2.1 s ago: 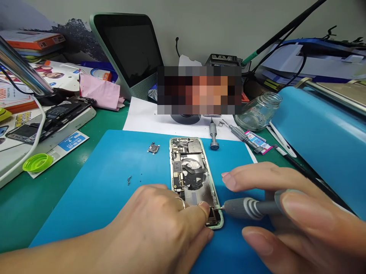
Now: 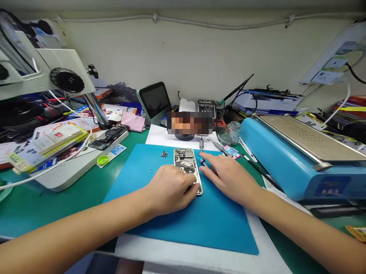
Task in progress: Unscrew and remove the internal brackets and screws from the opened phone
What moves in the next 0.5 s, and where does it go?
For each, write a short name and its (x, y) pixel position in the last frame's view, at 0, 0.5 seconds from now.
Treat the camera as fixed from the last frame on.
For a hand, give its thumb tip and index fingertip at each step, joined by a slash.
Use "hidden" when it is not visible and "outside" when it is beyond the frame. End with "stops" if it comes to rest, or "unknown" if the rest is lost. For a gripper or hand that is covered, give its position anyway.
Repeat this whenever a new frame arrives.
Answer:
left hand: (200, 187)/(189, 187) (211, 168)/(202, 168)
right hand: (200, 166)/(199, 155) (253, 132)/(201, 126)

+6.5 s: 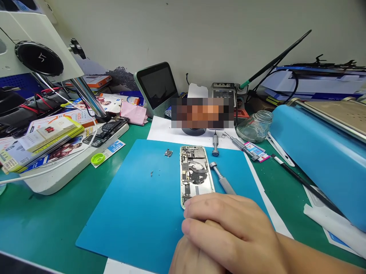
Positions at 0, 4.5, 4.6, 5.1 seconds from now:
right hand: (230, 263)/(183, 232) (229, 268)/(179, 237) (218, 269)/(176, 234) outside/(181, 230)

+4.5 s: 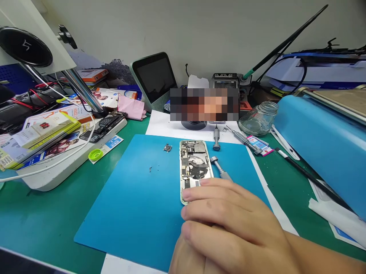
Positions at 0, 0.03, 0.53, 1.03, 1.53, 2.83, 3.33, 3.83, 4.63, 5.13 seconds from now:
grey precision screwdriver: (224, 175) (224, 175) (224, 175) (224, 175) (219, 170) (231, 164) (232, 170) (209, 183) (199, 177) (202, 175)
right hand: (232, 270)/(178, 234) (220, 270)/(175, 231) outside/(180, 227) (217, 190)/(200, 161) (219, 169)/(220, 166) (226, 167)/(228, 145) (221, 178)/(231, 150) (207, 191)/(206, 166) (202, 188)/(187, 165) (201, 182)/(189, 159)

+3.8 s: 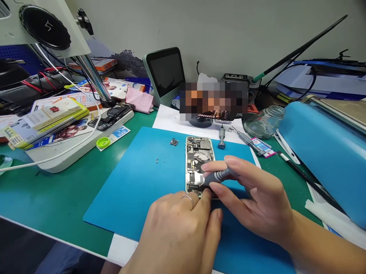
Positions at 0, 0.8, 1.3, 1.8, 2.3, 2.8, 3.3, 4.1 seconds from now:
grey precision screwdriver: (218, 176) (209, 169) (212, 168) (211, 166) (214, 166) (213, 166) (212, 176) (212, 170)
left hand: (207, 206)/(211, 212) (204, 208)/(208, 221) (202, 208)/(202, 225) (209, 205)/(207, 211) (212, 206)/(210, 201) (213, 207)/(210, 206) (208, 209)/(207, 222) (208, 210)/(208, 224)
right hand: (214, 184)/(223, 157) (210, 180)/(204, 156) (209, 175)/(206, 150) (207, 170)/(206, 146) (207, 173)/(210, 148) (206, 173)/(213, 150) (211, 181)/(213, 156) (210, 177)/(210, 150)

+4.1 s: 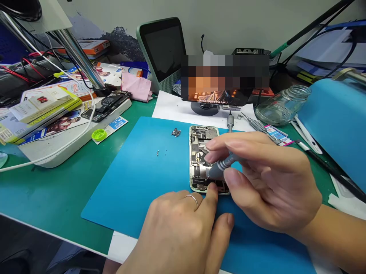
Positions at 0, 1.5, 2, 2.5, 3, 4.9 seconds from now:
grey precision screwdriver: (223, 164) (227, 157) (226, 154) (231, 151) (236, 140) hidden
left hand: (217, 209)/(216, 223) (208, 206)/(215, 208) (212, 206)/(219, 195) (214, 207)/(219, 190) (221, 210)/(221, 188) (198, 191)/(207, 194)
right hand: (220, 172)/(227, 141) (220, 168)/(228, 134) (214, 163)/(224, 131) (218, 159)/(233, 128) (223, 146)/(246, 116) unknown

